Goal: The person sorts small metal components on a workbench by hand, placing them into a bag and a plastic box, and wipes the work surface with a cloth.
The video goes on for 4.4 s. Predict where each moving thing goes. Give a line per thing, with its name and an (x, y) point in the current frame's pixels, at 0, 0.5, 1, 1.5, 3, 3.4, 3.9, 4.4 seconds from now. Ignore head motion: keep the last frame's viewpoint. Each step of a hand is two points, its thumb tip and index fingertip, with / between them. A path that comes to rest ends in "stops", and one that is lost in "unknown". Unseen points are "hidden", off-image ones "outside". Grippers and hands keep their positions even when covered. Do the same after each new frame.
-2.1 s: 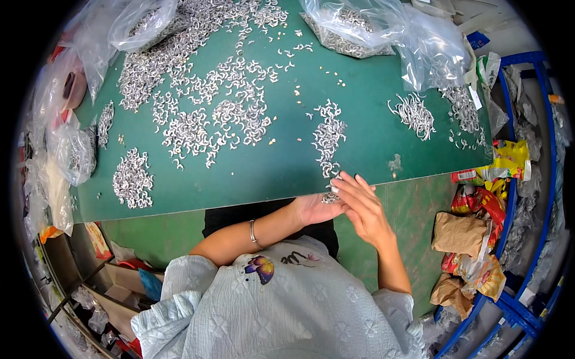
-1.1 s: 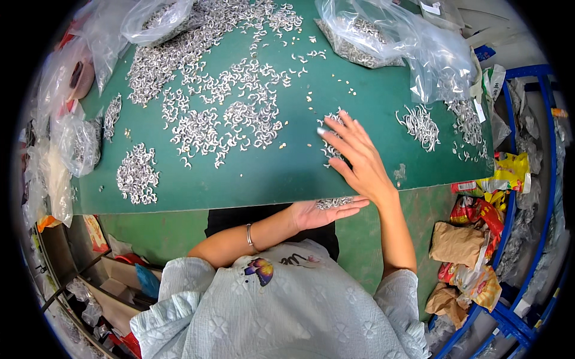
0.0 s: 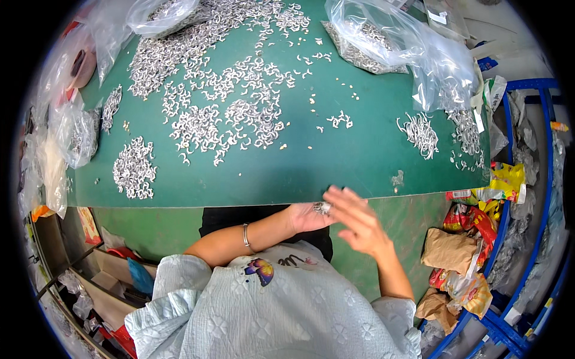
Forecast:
handful of small curved metal components: (323, 208) (334, 209) (330, 210) (321, 205) (354, 30) (382, 45) hidden hidden
left hand: (330, 180)/(356, 190) (329, 177)/(359, 188) (330, 180)/(352, 187) (331, 183)/(351, 191) (381, 20)/(386, 25) (378, 23)/(385, 23) (222, 157)/(222, 138) (242, 125)/(243, 101)
right hand: (333, 227)/(328, 199) (335, 160)/(327, 134) (334, 220)/(330, 184) (331, 236)/(331, 213) (344, 169)/(358, 150) (349, 163)/(359, 148) (292, 146)/(290, 125) (278, 104)/(280, 96)

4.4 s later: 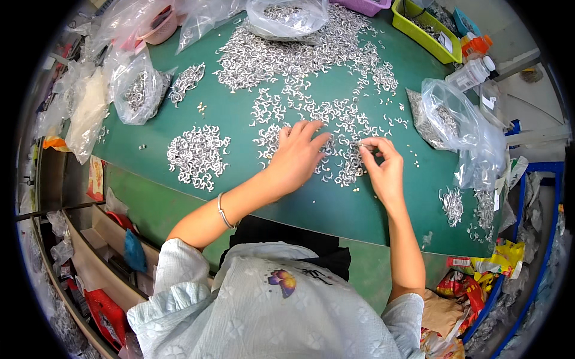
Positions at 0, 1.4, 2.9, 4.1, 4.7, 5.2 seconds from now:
left hand: (320, 156)/(330, 136) (210, 100)/(205, 89) (313, 213)/(339, 187) (352, 174)/(373, 155) (339, 178)/(362, 161) (342, 176)/(361, 159)
right hand: (359, 150)/(361, 143) (349, 192)/(352, 169) (374, 215)/(386, 189) (388, 186)/(396, 162) (374, 202)/(386, 174) (375, 204)/(390, 175)

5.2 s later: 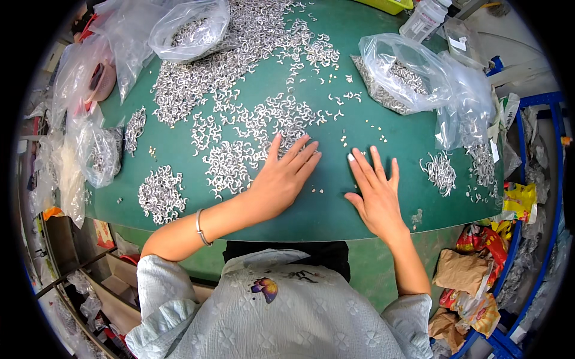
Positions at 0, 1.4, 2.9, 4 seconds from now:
clear plastic box: (463, 43) (463, 42) (334, 188) (300, 266)
off-white cloth work glove: hidden (489, 123) (490, 113) (380, 113)
left hand: (301, 176)/(315, 152) (341, 167)/(363, 144) (285, 206)/(292, 188) (268, 265)/(275, 263)
right hand: (346, 195)/(354, 160) (466, 55)/(461, 64) (489, 121)/(493, 120) (393, 124)/(403, 121)

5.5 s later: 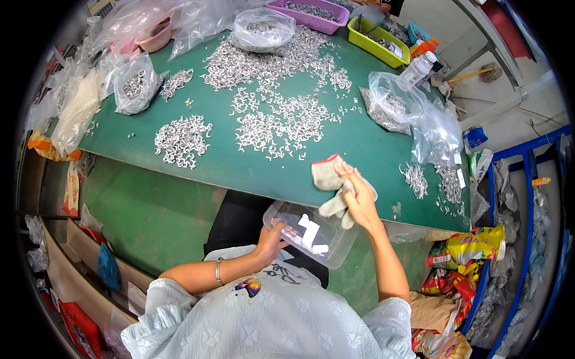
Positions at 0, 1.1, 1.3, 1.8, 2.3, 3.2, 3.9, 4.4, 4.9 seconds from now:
clear plastic box: (310, 233) (306, 235) (312, 234) (311, 236) (312, 234) (322, 252) (428, 222) (460, 109) (443, 99)
off-white cloth work glove: (334, 184) (347, 222) (404, 166) (353, 192) (376, 155) (396, 260) (430, 260) (469, 146) (458, 123)
left hand: (284, 223)/(285, 221) (284, 223)/(285, 222) (284, 224)/(286, 222) (285, 225)/(288, 223) (288, 224)/(292, 222) (303, 236)/(306, 237) (425, 190)/(409, 191) (394, 154)/(394, 141) (259, 140)/(261, 131)
right hand: (347, 193)/(339, 174) (364, 222)/(353, 207) (413, 167)/(410, 161) (362, 192)/(369, 182) (388, 155)/(393, 138) (410, 264)/(407, 245) (429, 249)/(435, 245) (466, 135)/(470, 138) (457, 114)/(463, 113)

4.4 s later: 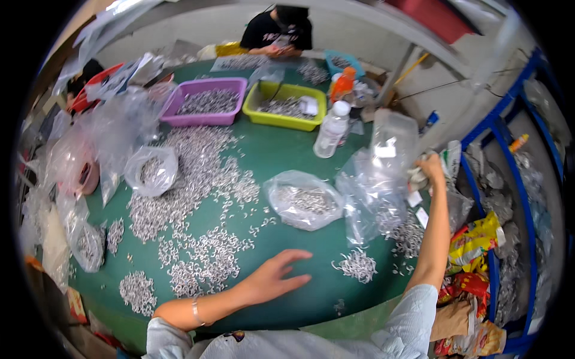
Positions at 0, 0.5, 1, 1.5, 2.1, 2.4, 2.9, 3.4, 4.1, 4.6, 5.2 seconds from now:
clear plastic box: (394, 144) (373, 135) stops
off-white cloth work glove: (419, 174) (401, 149) (439, 167) (423, 203) hidden hidden hidden hidden hidden hidden hidden
left hand: (304, 276)/(306, 253) (187, 287)/(186, 278) (188, 288)/(187, 279) (196, 305)/(171, 286) (226, 280)/(224, 260) (193, 268)/(181, 247) (202, 294)/(201, 276) (209, 307)/(210, 294) (208, 313)/(212, 297) (191, 295)/(195, 285) (204, 298)/(207, 283)
right hand: (412, 165)/(417, 163) (397, 141)/(404, 134) (434, 157)/(441, 151) (423, 192)/(426, 186) (236, 296)/(227, 274) (248, 267)/(242, 249) (254, 278)/(249, 259) (248, 304)/(241, 279) (242, 285)/(235, 260) (245, 306)/(230, 286) (246, 314)/(231, 294)

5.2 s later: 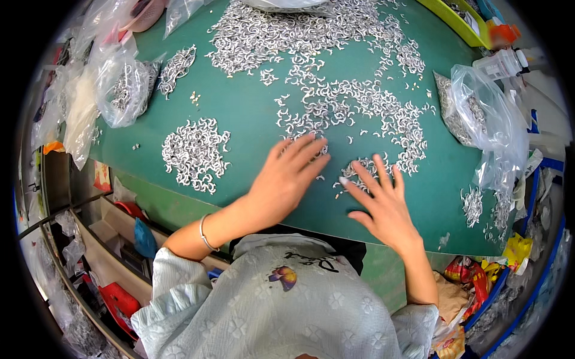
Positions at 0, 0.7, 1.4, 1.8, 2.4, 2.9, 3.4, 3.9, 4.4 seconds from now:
left hand: (309, 175)/(327, 155) (317, 215)/(327, 179) (287, 195)/(298, 176) (295, 205)/(305, 191) (308, 214)/(311, 206) (305, 217)/(317, 206) (306, 215)/(312, 203) (290, 209)/(296, 201) (302, 214)/(310, 207)
right hand: (353, 212)/(349, 179) (367, 209)/(380, 175) (306, 237)/(314, 196) (314, 240)/(320, 202) (324, 233)/(328, 196) (327, 237)/(330, 200) (331, 233)/(330, 200) (319, 241)/(320, 204) (379, 201)/(409, 170)

